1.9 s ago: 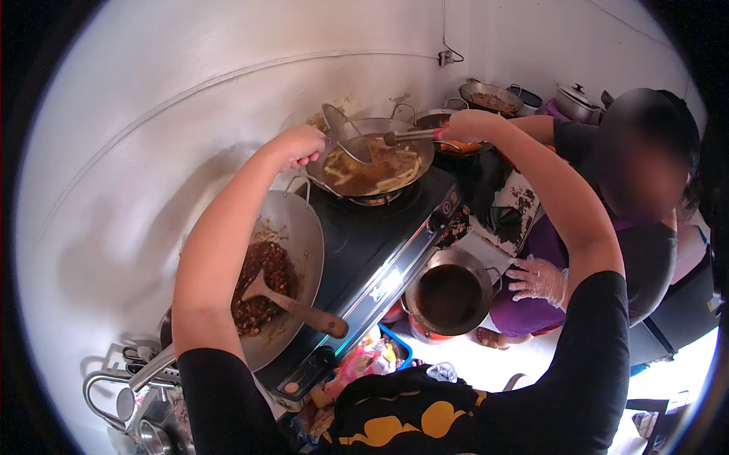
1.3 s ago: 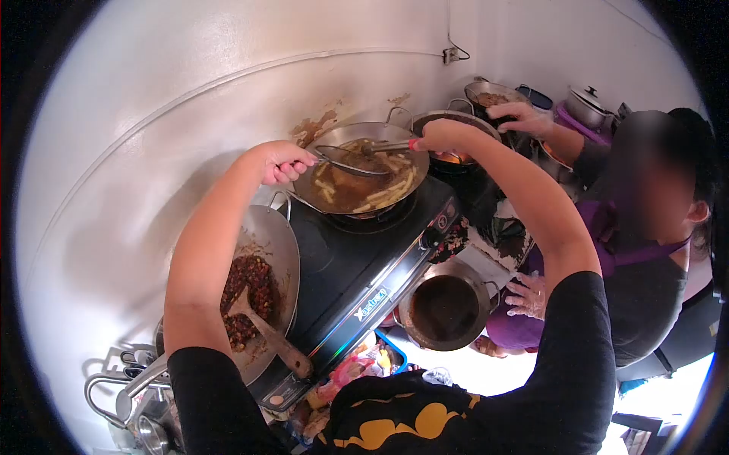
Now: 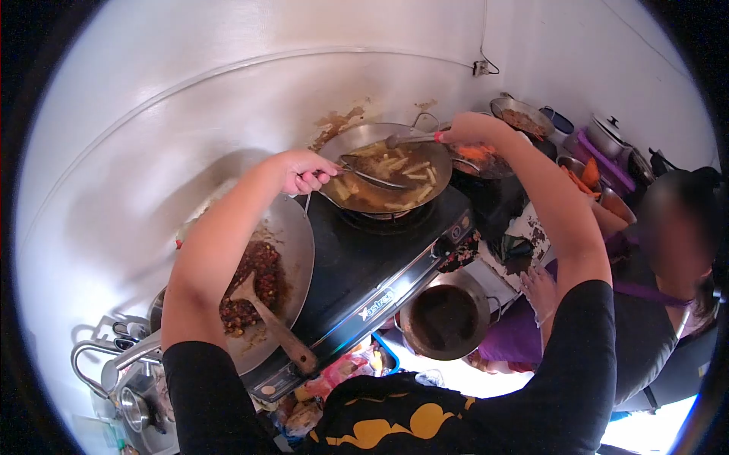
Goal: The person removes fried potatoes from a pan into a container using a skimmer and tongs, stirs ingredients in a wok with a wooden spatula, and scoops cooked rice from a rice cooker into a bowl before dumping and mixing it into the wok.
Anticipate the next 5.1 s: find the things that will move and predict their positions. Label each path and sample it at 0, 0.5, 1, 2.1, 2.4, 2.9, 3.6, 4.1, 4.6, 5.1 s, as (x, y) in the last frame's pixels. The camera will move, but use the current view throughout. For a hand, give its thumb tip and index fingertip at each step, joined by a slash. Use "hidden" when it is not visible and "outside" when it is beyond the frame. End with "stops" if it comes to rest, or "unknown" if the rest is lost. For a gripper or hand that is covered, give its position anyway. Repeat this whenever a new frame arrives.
metal mesh skimmer: (368, 171) (372, 172) (379, 168) (341, 126) (338, 132) (335, 146) (317, 133) (308, 133) (310, 141) (321, 145)
metal tongs with red handle: (421, 138) (421, 133) (437, 153) (449, 161) (430, 161) (426, 124) (420, 125) (394, 141) (404, 129) (374, 94)
bunch of fried potato sticks: (406, 179) (399, 175) (400, 171) (369, 127) (363, 134) (356, 150) (333, 136) (324, 135) (324, 144) (336, 149)
left hand: (335, 172)/(339, 171) (335, 180)/(340, 176) (343, 172)/(344, 174) (282, 157)/(293, 146) (284, 163)/(294, 151) (284, 174)/(295, 160) (264, 166)/(276, 153) (259, 170)/(270, 156) (257, 176)/(269, 161) (272, 180)/(283, 166)
right hand: (438, 139)/(465, 143) (453, 133)/(476, 136) (452, 152)/(480, 159) (474, 163)/(489, 153) (454, 170)/(457, 166) (457, 124)/(466, 113) (447, 132)/(458, 113) (422, 142)/(422, 128) (434, 123)/(434, 115) (419, 83)/(420, 67)

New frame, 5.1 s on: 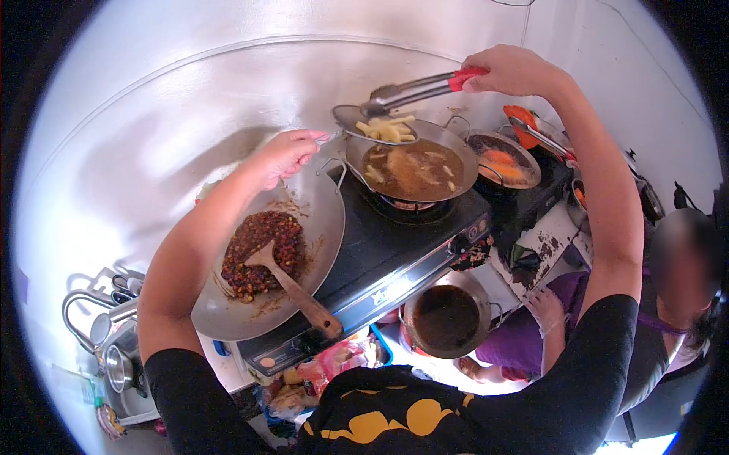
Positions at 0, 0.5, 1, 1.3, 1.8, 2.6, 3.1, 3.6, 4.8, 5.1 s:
metal tongs with red handle: (428, 88) (476, 130) (459, 156) (464, 155) (460, 99) (474, 153) (457, 146) (456, 96) (463, 131) (450, 140)
right hand: (471, 85)/(472, 72) (502, 136)/(511, 125) (489, 161)/(488, 145) (498, 154)/(494, 140) (502, 100)/(497, 84) (500, 159)/(506, 144) (488, 150)/(491, 141) (494, 99)/(494, 87) (493, 136)/(494, 125) (478, 144)/(479, 129)

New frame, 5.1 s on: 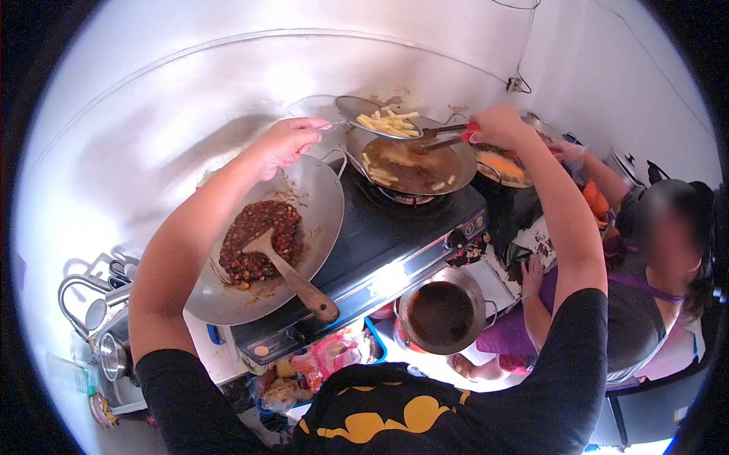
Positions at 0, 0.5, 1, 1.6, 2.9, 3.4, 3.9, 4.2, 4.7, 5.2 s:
metal tongs with red handle: (450, 135) (437, 134) (440, 128) (456, 74) (466, 109) (492, 100) (478, 156) (481, 138) (484, 96) (466, 162)
bunch of fried potato sticks: (388, 123) (374, 119) (379, 124) (391, 123) (378, 119) (398, 115) (398, 119) (395, 121) (397, 120) (389, 117)
right hand: (477, 141)/(478, 126) (462, 134)/(475, 133) (471, 129)/(471, 120) (497, 83)/(500, 81) (500, 111)/(502, 106) (524, 108)/(535, 110) (505, 155)/(512, 145) (511, 138)/(515, 130) (520, 103)/(527, 98) (505, 163)/(496, 139)

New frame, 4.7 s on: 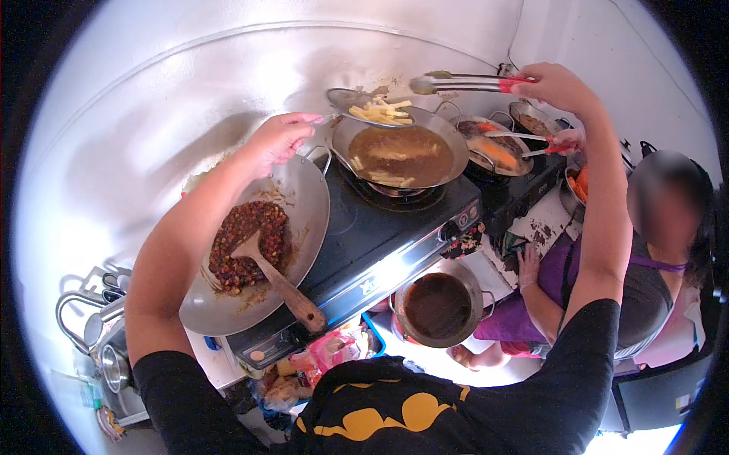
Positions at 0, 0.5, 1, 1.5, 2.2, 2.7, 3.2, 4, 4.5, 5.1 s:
metal mesh skimmer: (363, 108) (355, 104) (348, 102) (340, 100) (364, 103) (362, 104) (358, 110) (362, 100) (361, 103) (365, 105)
metal tongs with red handle: (474, 83) (457, 153) (413, 151) (456, 128) (489, 65) (465, 131) (467, 103) (490, 136) (468, 149) (450, 69)
bunch of fried potato sticks: (382, 111) (373, 109) (365, 105) (357, 101) (382, 105) (380, 107) (375, 114) (379, 103) stops
right hand: (513, 89)/(521, 84) (499, 153)/(488, 128) (456, 151)/(449, 135) (501, 125)/(491, 107) (533, 82)/(532, 67) (497, 133)/(505, 128) (504, 111)/(503, 97) (530, 142)/(529, 130) (511, 148)/(504, 132) (503, 81)/(502, 63)

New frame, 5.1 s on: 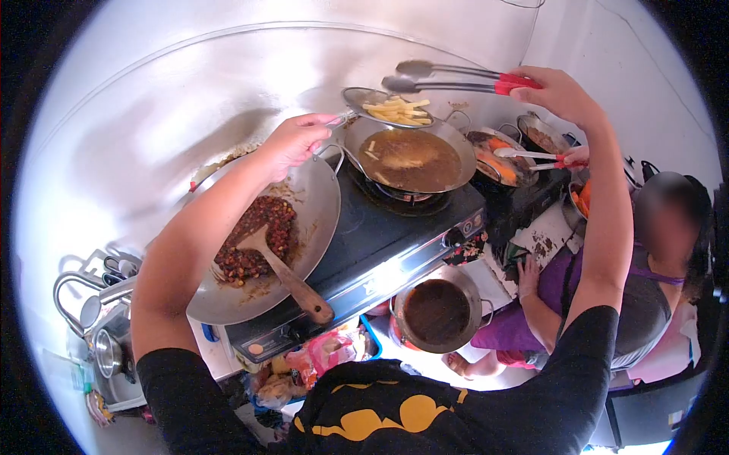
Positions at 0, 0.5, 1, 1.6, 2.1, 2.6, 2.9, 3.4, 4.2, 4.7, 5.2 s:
metal mesh skimmer: (382, 108) (368, 95) (372, 98) (369, 95) (374, 104) (376, 98) (379, 92) (379, 93) (362, 92) (382, 98) (380, 86)
metal tongs with red handle: (465, 78) (481, 126) (417, 146) (438, 141) (478, 100) (509, 102) (442, 146) (417, 154) (468, 137) (474, 82) (501, 128)
bunch of fried potato sticks: (399, 110) (384, 97) (389, 101) (386, 97) (390, 109) (392, 100) (395, 94) (395, 96) (378, 93) (398, 101) (396, 87)
left hand: (328, 133)/(338, 122) (315, 122)/(325, 110) (319, 125)/(328, 112) (315, 122)/(326, 110) (323, 129)/(332, 119) (324, 125)/(333, 113) (326, 120)/(334, 107) (326, 120)/(336, 109) (310, 120)/(320, 108) (330, 127)/(338, 114) (326, 120)/(335, 106)
right hand: (514, 93)/(514, 76) (526, 138)/(526, 130) (444, 155)/(451, 142) (479, 149)/(476, 135) (526, 116)/(524, 101) (545, 122)/(546, 116) (484, 156)/(486, 145) (448, 158)/(453, 148) (508, 145)/(505, 132) (525, 99)/(525, 88) (541, 149)/(540, 128)

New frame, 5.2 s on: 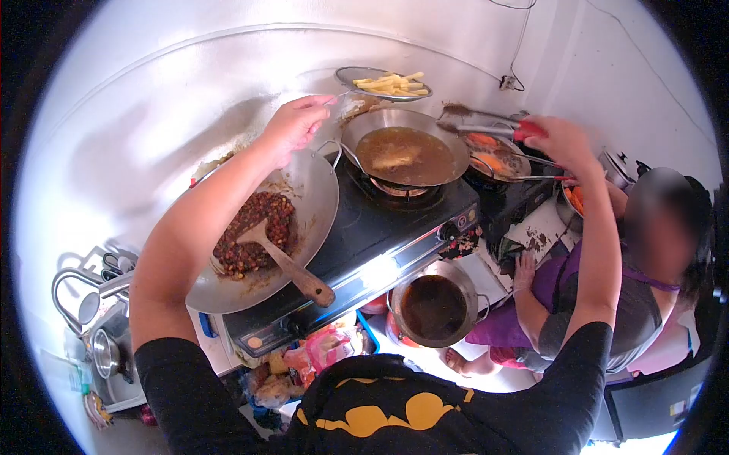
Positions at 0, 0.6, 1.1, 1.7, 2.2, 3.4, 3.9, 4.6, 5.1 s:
metal mesh skimmer: (377, 83) (374, 89) (376, 89) (390, 102) (385, 98) (368, 114) (407, 103) (414, 103) (417, 98)
metal tongs with red handle: (492, 123) (434, 158) (460, 166) (466, 129) (457, 128) (449, 134) (453, 137) (452, 143) (458, 170)
bunch of fried potato sticks: (392, 84) (388, 90) (388, 90) (402, 102) (395, 98) hidden (418, 105) (427, 106) (428, 99)
left hand: (326, 115)/(334, 103) (325, 118)/(333, 105) (333, 122)/(339, 109) (350, 140)/(356, 128) (346, 132)/(351, 120) (352, 126)/(356, 114) (364, 133)/(368, 117) (365, 138)/(370, 122) (378, 133)/(381, 117)
right hand: (531, 141)/(530, 122) (482, 164)/(474, 149) (503, 173)/(499, 153) (502, 147)/(501, 132) (489, 146)/(493, 132) (480, 152)/(485, 133) (485, 156)/(490, 143) (478, 166)/(485, 153) (471, 179)/(452, 190)

